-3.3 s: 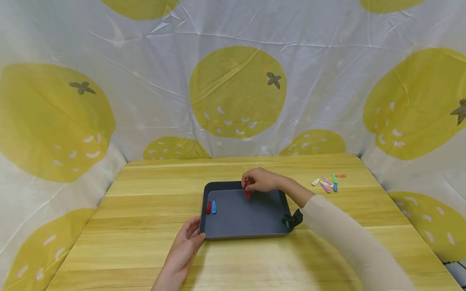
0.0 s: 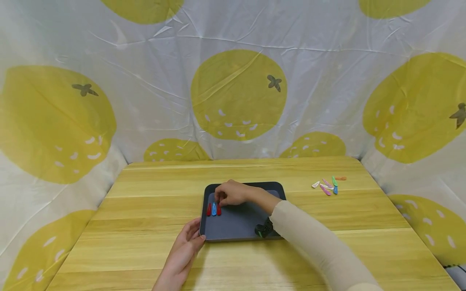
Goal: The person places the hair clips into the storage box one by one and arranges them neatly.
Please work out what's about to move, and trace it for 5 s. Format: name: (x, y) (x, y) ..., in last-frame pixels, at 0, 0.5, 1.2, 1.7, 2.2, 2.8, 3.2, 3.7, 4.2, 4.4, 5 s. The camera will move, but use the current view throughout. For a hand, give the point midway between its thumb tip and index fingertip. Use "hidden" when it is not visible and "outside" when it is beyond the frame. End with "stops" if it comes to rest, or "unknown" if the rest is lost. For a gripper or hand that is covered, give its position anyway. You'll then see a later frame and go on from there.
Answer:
right hand: (213, 205) (222, 199) (241, 188) (263, 176) (288, 167) (317, 166) (331, 171) (335, 177) (336, 180) (337, 180) (336, 174)

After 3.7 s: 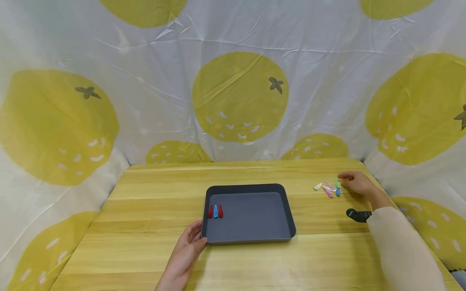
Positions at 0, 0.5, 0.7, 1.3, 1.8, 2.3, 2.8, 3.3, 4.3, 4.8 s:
orange hair clip: (344, 179) (344, 179) (344, 179) (344, 178) (332, 177) (311, 176) (295, 178) (286, 181) (264, 190) (248, 202)
right hand: (337, 179) (339, 181) (339, 182) (338, 176) (325, 174) (306, 174) (290, 178) (280, 178) (258, 189) (242, 200)

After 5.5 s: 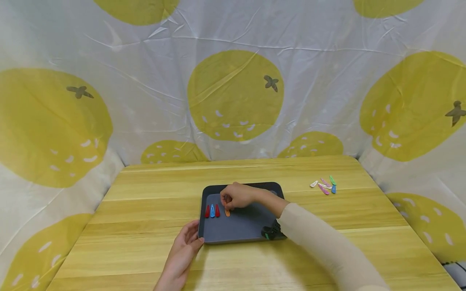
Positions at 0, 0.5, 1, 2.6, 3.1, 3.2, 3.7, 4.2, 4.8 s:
right hand: (220, 208) (216, 209) (216, 209) (215, 208) (224, 199) (227, 196) (245, 183) (265, 175) (292, 168)

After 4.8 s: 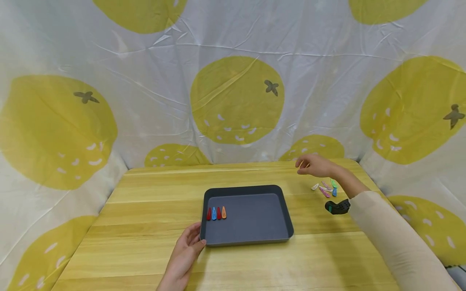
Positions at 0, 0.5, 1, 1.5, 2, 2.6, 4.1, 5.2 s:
green hair clip: (333, 184) (333, 184) (333, 184) (334, 183) (333, 181) (337, 179) (305, 179) (286, 182)
right hand: (293, 171) (313, 170) (330, 178) (331, 183) (332, 183) (334, 178) (300, 177) (281, 182)

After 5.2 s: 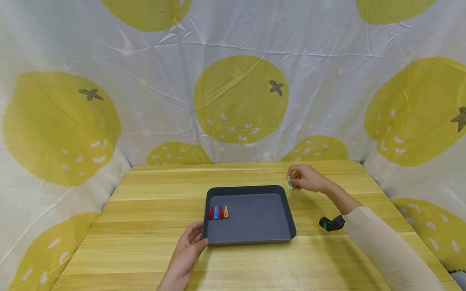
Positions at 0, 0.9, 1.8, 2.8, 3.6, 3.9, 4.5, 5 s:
green hair clip: (290, 183) (269, 190) (241, 205) (230, 212) stops
right hand: (284, 182) (262, 189) (235, 202) (225, 210) (224, 209) (224, 209) (231, 202) (244, 194)

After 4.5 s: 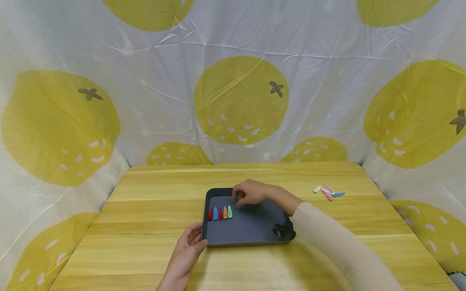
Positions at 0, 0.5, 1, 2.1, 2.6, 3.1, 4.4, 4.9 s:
blue hair clip: (339, 195) (339, 195) (339, 195) (339, 195) (339, 195) (339, 194) (341, 189) (332, 186)
right hand: (231, 202) (243, 195) (260, 187) (311, 176) (332, 181) (342, 193) (336, 189) (326, 185)

